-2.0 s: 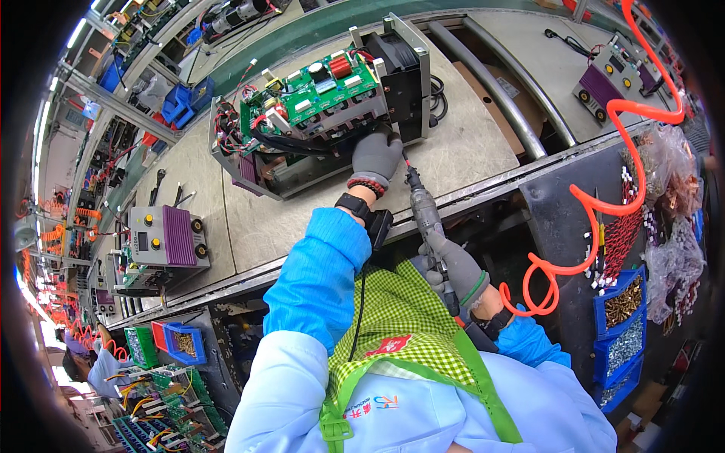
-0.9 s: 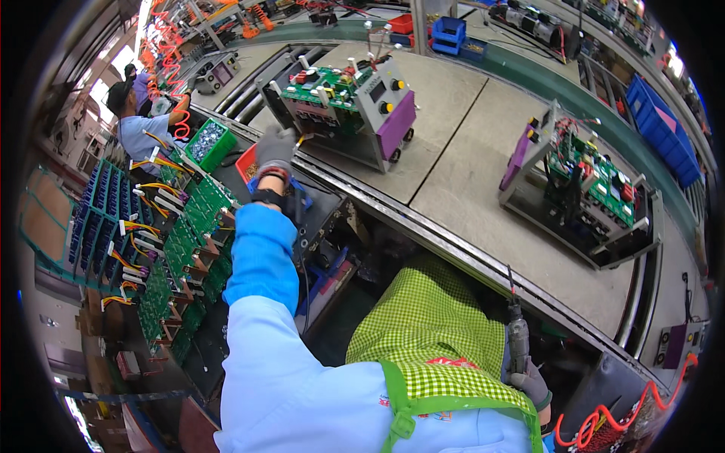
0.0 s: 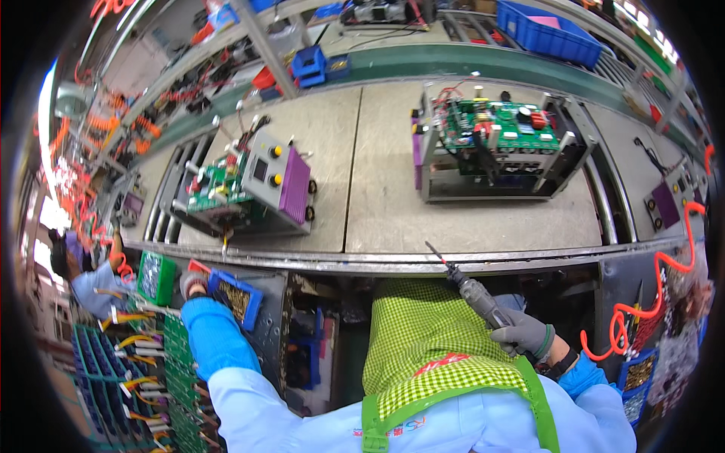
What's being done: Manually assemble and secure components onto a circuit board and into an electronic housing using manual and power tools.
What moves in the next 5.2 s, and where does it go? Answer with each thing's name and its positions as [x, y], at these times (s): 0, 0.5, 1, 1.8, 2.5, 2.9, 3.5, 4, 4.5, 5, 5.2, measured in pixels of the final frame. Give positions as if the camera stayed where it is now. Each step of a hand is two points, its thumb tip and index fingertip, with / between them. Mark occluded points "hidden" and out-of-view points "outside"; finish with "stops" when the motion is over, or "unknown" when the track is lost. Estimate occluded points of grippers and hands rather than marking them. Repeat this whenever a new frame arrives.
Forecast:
grey pneumatic screwdriver: [485, 306] [500, 302] [501, 300] [504, 295] [517, 286] [505, 294] [503, 286] [475, 266] [481, 255] [490, 259] [506, 246]
orange coiled air hose: [657, 289] [657, 285] [661, 286] [647, 296] [657, 296] [655, 298] [652, 289] [635, 278] [632, 285] [651, 281] [656, 266]
yellow-green ground wire: hidden hidden hidden hidden hidden [449, 190] [453, 184] [438, 182] [439, 183] [434, 184] [441, 190]
left hand: [201, 274]/[198, 278] [206, 208]/[208, 199] [423, 204]/[438, 212] [455, 205]/[461, 211] [458, 179]/[461, 185] [449, 201]/[454, 204] [452, 200]/[458, 199] [438, 191]/[434, 185] [439, 189]/[436, 184] [431, 194]/[429, 189] [436, 199]/[435, 192]
right hand: [492, 336]/[492, 330] [509, 337]/[502, 324] [512, 341]/[503, 321] [519, 327]/[500, 325] [525, 321]/[514, 314] [514, 329]/[504, 322] [509, 312]/[500, 310] [471, 288]/[469, 285] [476, 270]/[472, 276] [490, 292]/[491, 283] [513, 277]/[516, 263]

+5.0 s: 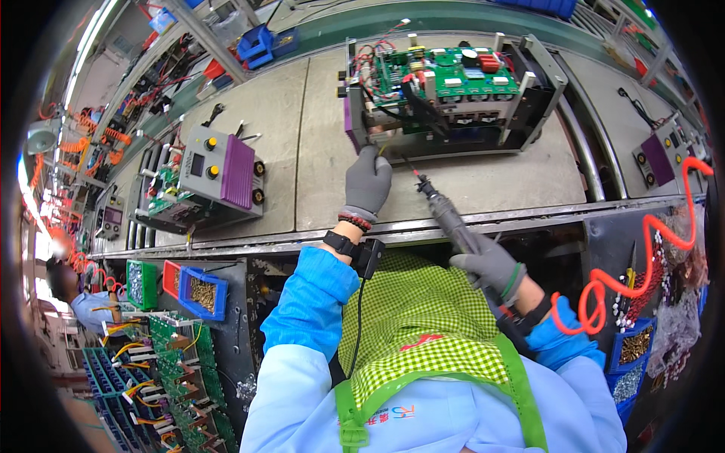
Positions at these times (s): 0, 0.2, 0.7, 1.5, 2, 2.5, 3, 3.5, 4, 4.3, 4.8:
grey pneumatic screwdriver: [452, 224] [470, 208] [479, 170] [500, 229] [498, 247] [489, 256] [477, 263] [472, 263] [458, 258] [455, 247] [430, 236]
orange coiled air hose: [646, 249] [651, 231] [654, 127] [666, 258] [661, 276] [654, 284] [647, 283] [647, 285] [641, 272] [640, 264] [622, 252]
yellow-green ground wire: [383, 147] [393, 153] [391, 154] hidden hidden hidden hidden [399, 145] [396, 147] [398, 146] [389, 147]
left hand: [380, 158]/[379, 153] [386, 163]/[386, 156] [383, 174]/[380, 168] [400, 163]/[415, 162] [399, 166]/[415, 171] [402, 177]/[416, 178] [403, 166]/[397, 159] [401, 165]/[402, 164] [397, 164]/[400, 159] [398, 161]/[404, 160] [388, 153]/[385, 149]
right hand: [452, 261]/[457, 250] [479, 243]/[485, 226] [503, 198]/[506, 171] [513, 276]/[516, 241] [507, 293]/[512, 259] [495, 300]/[497, 271] [482, 300]/[473, 289] [477, 300]/[470, 289] [462, 293]/[457, 284] [460, 278]/[455, 273] [426, 261]/[429, 258]

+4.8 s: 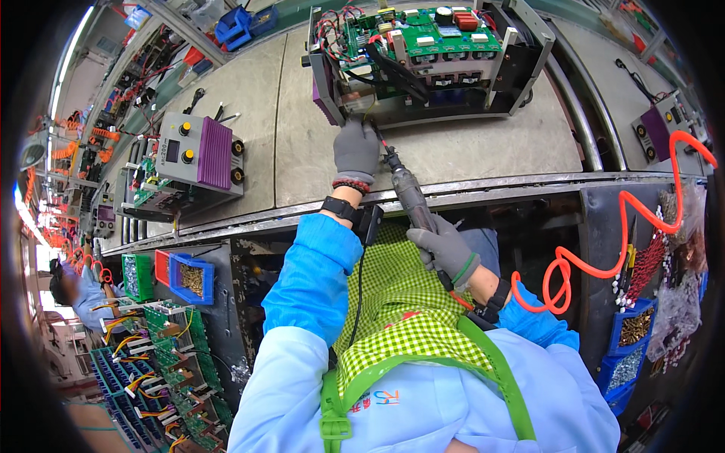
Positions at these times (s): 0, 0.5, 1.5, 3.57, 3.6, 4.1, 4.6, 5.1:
grey pneumatic screwdriver: [413, 206] [408, 206] [404, 206] [456, 224] [459, 224] [434, 230] [382, 246] [370, 264]
orange coiled air hose: [623, 226] [617, 226] [616, 225] [656, 251] [658, 247] [646, 250] [618, 241] [604, 256]
open purple-fronted housing with circuit board: [183, 166] [183, 166] [183, 166] [200, 155] [203, 152] [257, 123] stops
left hand: [367, 121]/[364, 118] [367, 120]/[363, 118] [373, 117]/[371, 109] [300, 145]/[290, 150] [306, 137]/[297, 142] [329, 168]/[316, 141] [200, 267]/[204, 269] [200, 248]/[198, 244]
right hand: [410, 232]/[414, 229] [403, 229]/[408, 231] [399, 228]/[402, 231] [470, 266]/[461, 248] [470, 266]/[461, 248] [453, 269]/[447, 257] [408, 279]/[405, 264] [395, 298]/[391, 277]

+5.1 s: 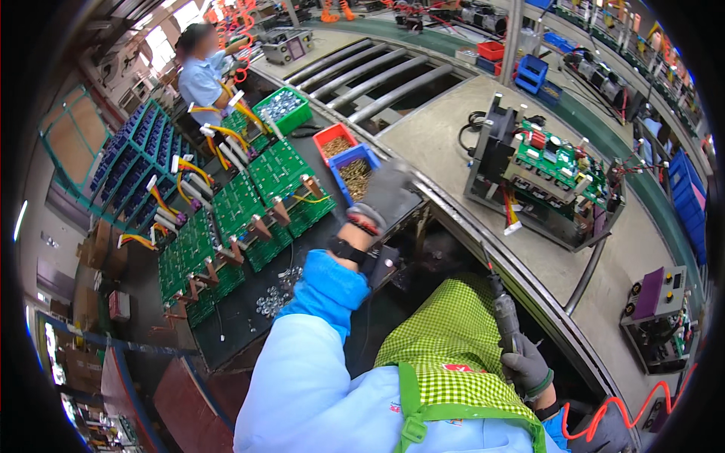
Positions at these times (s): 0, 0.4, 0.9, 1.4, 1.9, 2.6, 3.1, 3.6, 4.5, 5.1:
grey pneumatic screwdriver: [507, 323] [514, 308] [509, 302] [503, 282] [489, 280] [475, 271] [467, 263] [493, 307] [592, 394] [600, 390]
orange coiled air hose: [623, 413] [637, 380] [631, 359] [631, 348] [624, 348] [630, 344] [614, 342] [666, 354] hidden hidden
small brass screw: hidden [481, 199] [480, 205] [487, 214] [488, 207] hidden hidden hidden hidden hidden
left hand: [416, 178]/[414, 173] [477, 200]/[484, 207] [475, 207]/[484, 209] [487, 205]/[484, 213] [488, 204]/[483, 214] [489, 177]/[498, 182] [491, 181]/[496, 184] [495, 204]/[518, 190] [540, 426]/[559, 406] [525, 358]/[521, 338]
right hand: [505, 357]/[503, 342] [508, 353]/[508, 333] [501, 344]/[504, 328] [493, 305]/[495, 304] [476, 299]/[476, 300] [463, 283]/[458, 288] [453, 273]/[448, 279] [481, 348]/[487, 332] [596, 389]/[603, 390] outside

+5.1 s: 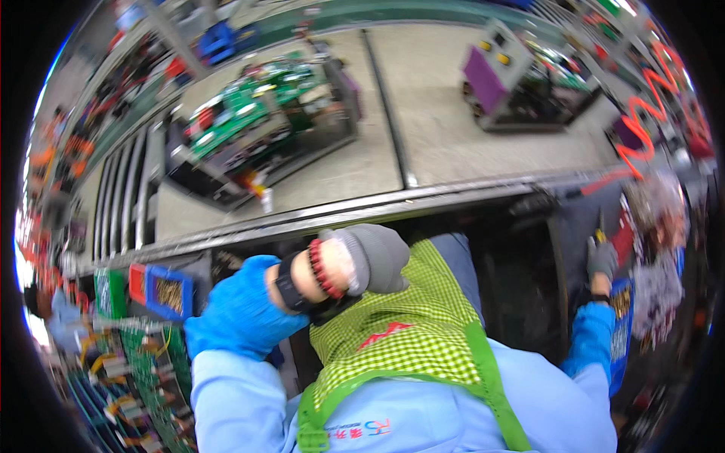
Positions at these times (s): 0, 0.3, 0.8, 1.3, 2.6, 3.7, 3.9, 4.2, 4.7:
yellow-handled long-nose pliers: [599, 236] hidden hidden hidden [326, 151] [311, 148] [313, 147] [314, 148] [307, 151]
red and yellow wire harness with white connector: [262, 193] [262, 193] [261, 179] [273, 168] [279, 198] [283, 202] [282, 207] hidden hidden
left hand: [401, 283]/[380, 268] [288, 202]/[279, 199] [259, 195]/[263, 198] [273, 174]/[283, 174] [262, 176]/[262, 170] [271, 183]/[256, 170] [267, 182]/[255, 168] [271, 182]/[261, 166] [269, 183]/[262, 165]
right hand: [591, 239]/[602, 247] [619, 237]/[617, 241] [640, 236]/[646, 223] [600, 141]/[600, 109] [350, 162]/[342, 151] [331, 149]/[328, 144] [335, 145]/[332, 140] [326, 149]/[328, 132] [328, 158]/[329, 147]

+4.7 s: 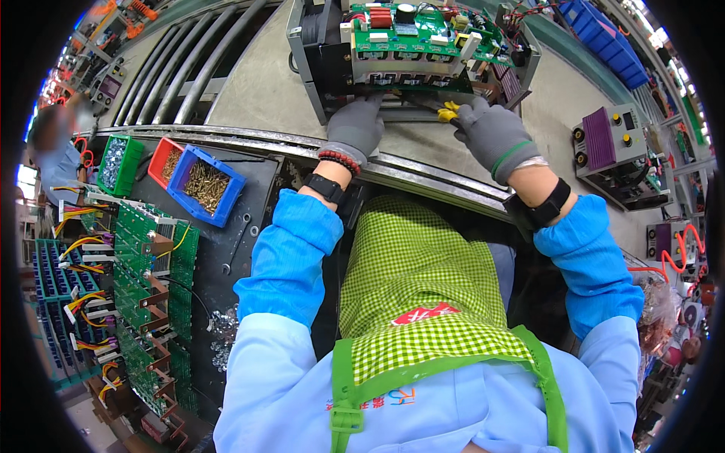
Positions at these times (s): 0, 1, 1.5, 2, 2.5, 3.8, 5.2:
yellow-handled long-nose pliers: [444, 110] [451, 111] [482, 123] [457, 120] [449, 113] [452, 116] [444, 110]
red and yellow wire harness with white connector: hidden [379, 132] [392, 120] [398, 101] [379, 100] [396, 97] [393, 98]
left hand: [379, 118]/[378, 96] [380, 126]/[364, 106] [408, 136]/[407, 137] [395, 113]/[394, 100] [375, 128]/[369, 97] [381, 124]/[377, 101] [379, 132]/[377, 104]
right hand: [464, 128]/[467, 118] [472, 126]/[475, 116] [496, 147]/[498, 137] [476, 136]/[475, 125] [463, 125]/[466, 117] [468, 136]/[476, 122] [472, 121]/[467, 118]

